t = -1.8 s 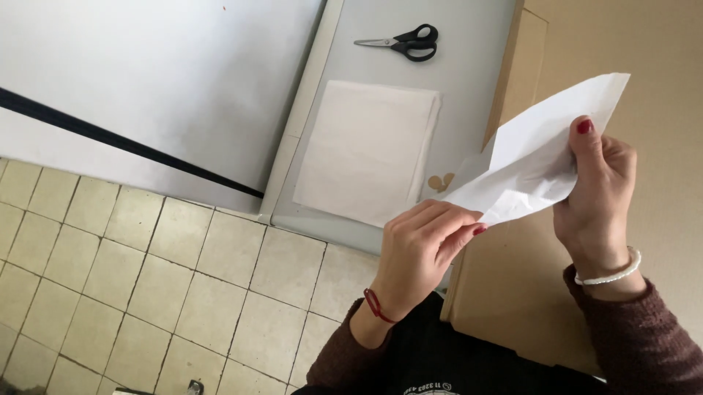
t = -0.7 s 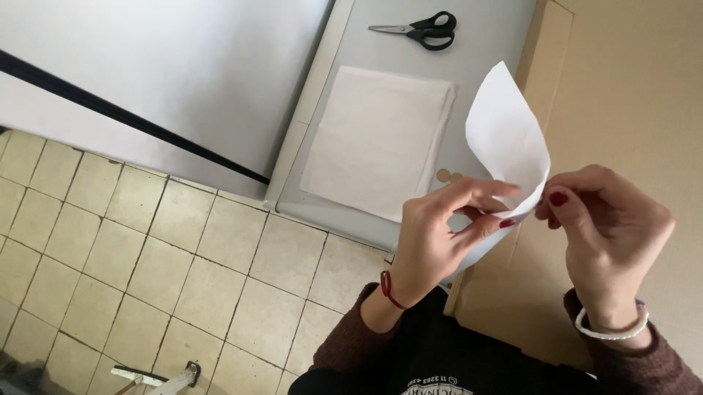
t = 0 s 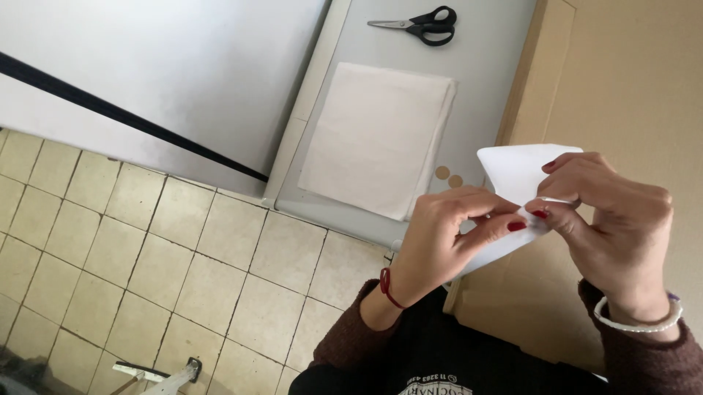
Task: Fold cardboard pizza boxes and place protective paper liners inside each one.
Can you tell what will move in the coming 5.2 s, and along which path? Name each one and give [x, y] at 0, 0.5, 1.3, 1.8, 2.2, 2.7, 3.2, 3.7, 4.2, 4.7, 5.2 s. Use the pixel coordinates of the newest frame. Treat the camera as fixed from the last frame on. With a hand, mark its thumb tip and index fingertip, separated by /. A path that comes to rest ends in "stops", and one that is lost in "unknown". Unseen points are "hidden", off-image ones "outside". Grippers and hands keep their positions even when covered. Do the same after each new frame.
white translucent paper liner: [522, 181] [516, 192] [523, 194] [544, 245] [547, 233] [547, 233] [547, 227] [523, 212] [527, 212] [528, 213] [532, 216]
left hand: [521, 225]/[519, 212] [520, 230]/[526, 220] [531, 234]/[515, 227] [476, 245]/[481, 241] [479, 263]/[481, 255] [491, 266]/[484, 259] [490, 255]/[493, 240] [496, 257]/[485, 239] [492, 253]/[496, 257] [505, 265]/[507, 261] [513, 270]/[511, 266]
right hand: [530, 205]/[539, 204] [541, 210]/[546, 205] [572, 217]/[590, 207] [647, 198]/[615, 209] [635, 188]/[622, 203] [642, 196]/[626, 205] [588, 259]/[603, 242] [527, 244]/[530, 233] [526, 253]/[526, 243] [530, 259]/[530, 249] [532, 264]/[536, 253]

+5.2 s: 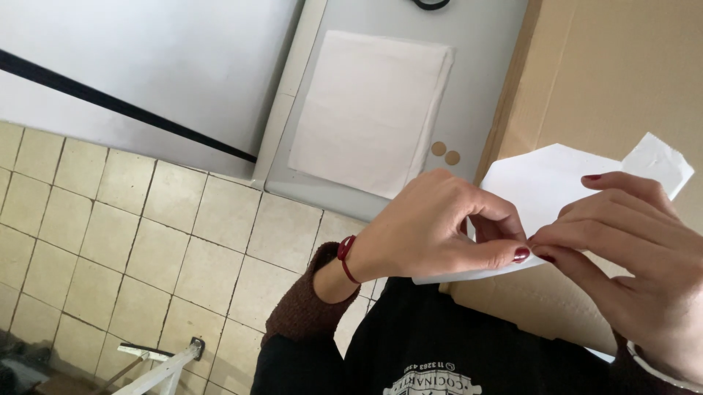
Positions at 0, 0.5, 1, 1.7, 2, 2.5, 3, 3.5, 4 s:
white translucent paper liner: [540, 197] [544, 196] [547, 197] [550, 200] [567, 205] [505, 203] [503, 214] [514, 217] [513, 219]
left hand: [520, 257]/[517, 252] [524, 258]/[522, 250] [527, 261]/[521, 254] [528, 248]/[533, 250] [528, 230]/[532, 229] [525, 218]/[535, 215] [525, 216]/[537, 214] [526, 246]/[526, 240] [516, 264]/[511, 257]
right hand: [540, 248]/[544, 237] [539, 247]/[546, 234] [543, 248]/[549, 234] [544, 250]/[547, 238] [543, 261]/[577, 238] [541, 235]/[541, 234] [541, 235]/[548, 242] [547, 239]/[552, 238] [540, 239]/[554, 242]

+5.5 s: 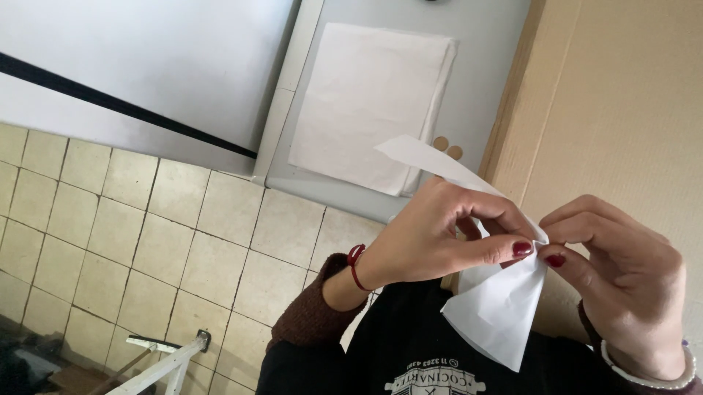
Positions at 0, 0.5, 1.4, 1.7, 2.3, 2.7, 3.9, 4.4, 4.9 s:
white translucent paper liner: [503, 252] [502, 237] [514, 221] [516, 216] [516, 228] [510, 234] [504, 258] [506, 260] [503, 263]
left hand: [522, 249]/[534, 244] [534, 250]/[529, 248] [535, 257]/[524, 247] [521, 244]/[525, 232] [520, 253]/[516, 238] [522, 259]/[527, 236] [523, 250]/[534, 245] [526, 248]/[530, 248] [530, 253]/[532, 249]
right hand: [544, 255]/[539, 240] [539, 268]/[537, 229] [543, 245]/[553, 226] [544, 242]/[554, 225] [547, 246]/[554, 224] [546, 248]/[554, 228] stops

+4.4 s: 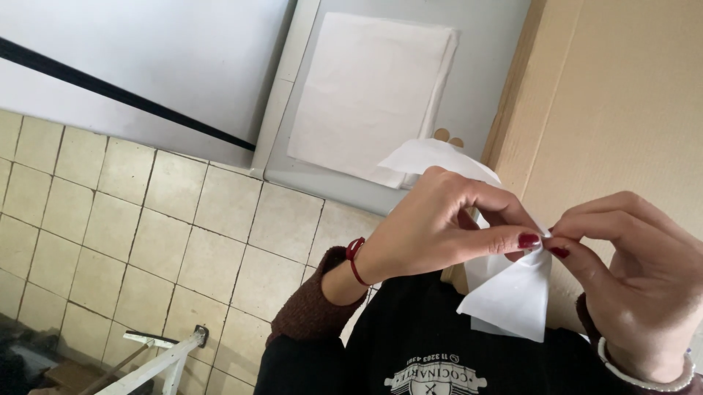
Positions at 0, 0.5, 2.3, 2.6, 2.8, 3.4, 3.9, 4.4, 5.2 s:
white translucent paper liner: [507, 255] [505, 258] hidden hidden hidden [629, 160] [677, 178] outside outside
white translucent paper liner: hidden hidden [367, 103] [367, 100] [366, 95] [342, 103] stops
left hand: [528, 242]/[532, 242] [533, 247]/[534, 243] [287, 97]/[299, 106] [295, 117]/[280, 101] [385, 143]/[381, 95] [440, 107]/[401, 54] [562, 242]/[566, 163] [610, 169]/[650, 90] [512, 172]/[466, 109]

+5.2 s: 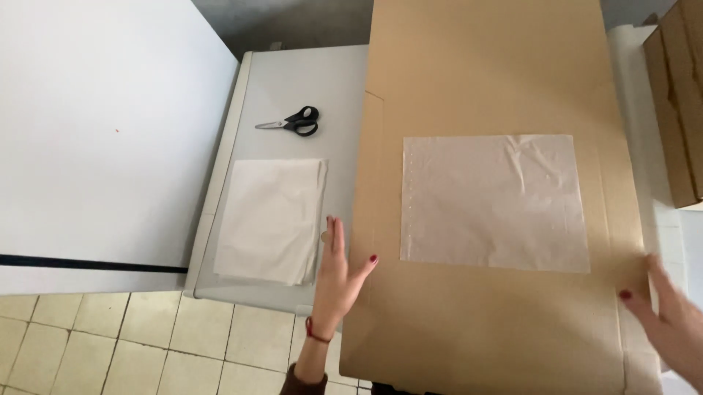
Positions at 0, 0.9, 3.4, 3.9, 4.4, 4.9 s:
brown cardboard pizza box: [492, 187] [499, 193] [517, 236] [508, 236] [513, 222] [521, 233]
left hand: [381, 256]/[340, 213] [378, 249]/[366, 223] [369, 324]/[366, 262] [376, 316]/[363, 273] [385, 292]/[367, 270] [415, 314]/[403, 277]
right hand: [628, 284]/[657, 253] [639, 309]/[654, 289] [617, 383]/[619, 360] unknown

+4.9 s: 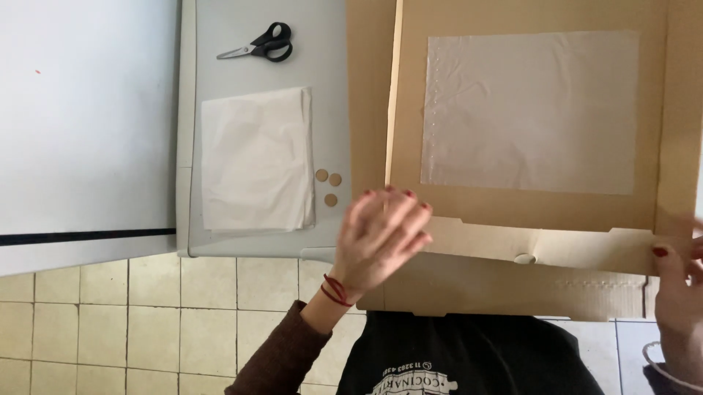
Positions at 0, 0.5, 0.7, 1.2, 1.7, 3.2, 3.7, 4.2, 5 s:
brown cardboard pizza box: [538, 129] [539, 137] [540, 135] [535, 139] [531, 140] [512, 133] [525, 133] [519, 110] [512, 100]
left hand: [432, 234]/[414, 196] [443, 250]/[440, 237] [441, 255]/[435, 243] [433, 263]/[414, 250] [437, 260]/[418, 253] [417, 250]/[355, 202] [394, 266]/[351, 217] [382, 89]/[373, 45] [352, 52]/[324, 28]
right hand: [658, 255]/[652, 257] [586, 274]/[600, 246] [582, 274]/[600, 260] [581, 276]/[608, 279] [585, 279]/[605, 274] unknown

